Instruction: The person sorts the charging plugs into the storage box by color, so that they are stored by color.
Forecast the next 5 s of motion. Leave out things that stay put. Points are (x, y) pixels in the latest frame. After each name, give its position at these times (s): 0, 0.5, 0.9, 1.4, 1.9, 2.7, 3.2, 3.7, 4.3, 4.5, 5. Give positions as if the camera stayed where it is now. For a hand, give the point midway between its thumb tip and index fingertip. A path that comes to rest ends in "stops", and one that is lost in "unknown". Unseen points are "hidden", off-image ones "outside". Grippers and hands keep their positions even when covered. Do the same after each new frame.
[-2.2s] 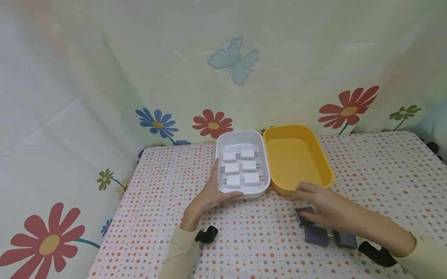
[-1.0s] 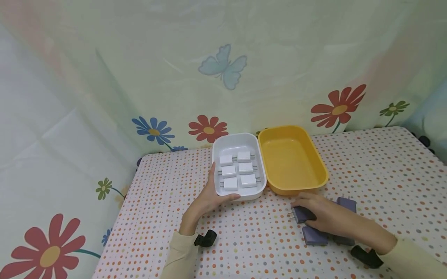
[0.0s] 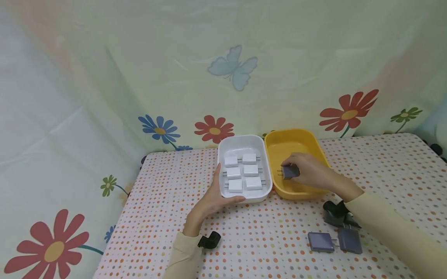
purple charging plug: (291, 171) (287, 178) stops
purple charging plug: (321, 242) (321, 242) (321, 242) (321, 242) (321, 242) (318, 241) (313, 211) (310, 174) (304, 177) stops
right hand: (295, 175) (292, 180) (291, 179) (309, 195) (322, 241) (322, 245) (315, 217) (313, 178) (312, 180) (312, 180) (317, 183)

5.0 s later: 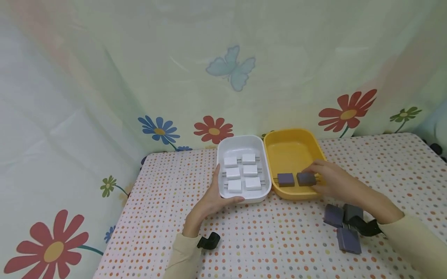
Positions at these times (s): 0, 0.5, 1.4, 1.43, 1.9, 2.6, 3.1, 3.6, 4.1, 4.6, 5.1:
purple charging plug: (333, 215) (333, 215) (326, 221) (326, 221) (326, 218) (321, 217) (322, 218) (325, 219) (303, 162) (281, 161) (280, 166)
right hand: (317, 182) (345, 204) (324, 224) (324, 225) (334, 220) (327, 218) (327, 220) (328, 223) (308, 168) (289, 163) (287, 168)

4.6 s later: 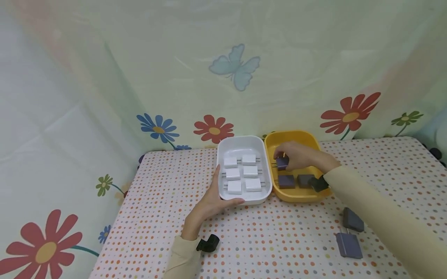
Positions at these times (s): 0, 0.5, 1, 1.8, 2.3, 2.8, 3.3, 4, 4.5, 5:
purple charging plug: (353, 220) (353, 220) (353, 220) (353, 220) (359, 223) (350, 219) (354, 217) (314, 158) (302, 166) (303, 167)
right hand: (290, 165) (288, 169) (288, 169) (335, 191) (364, 224) (357, 224) (358, 220) (317, 164) (308, 169) (311, 169)

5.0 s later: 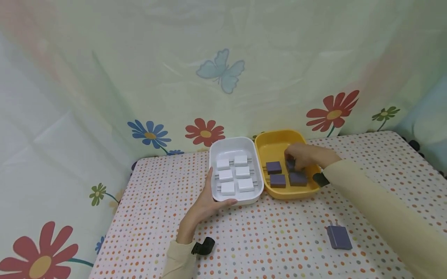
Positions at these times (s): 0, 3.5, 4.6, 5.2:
purple charging plug: (339, 237) (330, 227) (279, 148) (279, 155)
right hand: (300, 166) (335, 229) (287, 150) (287, 156)

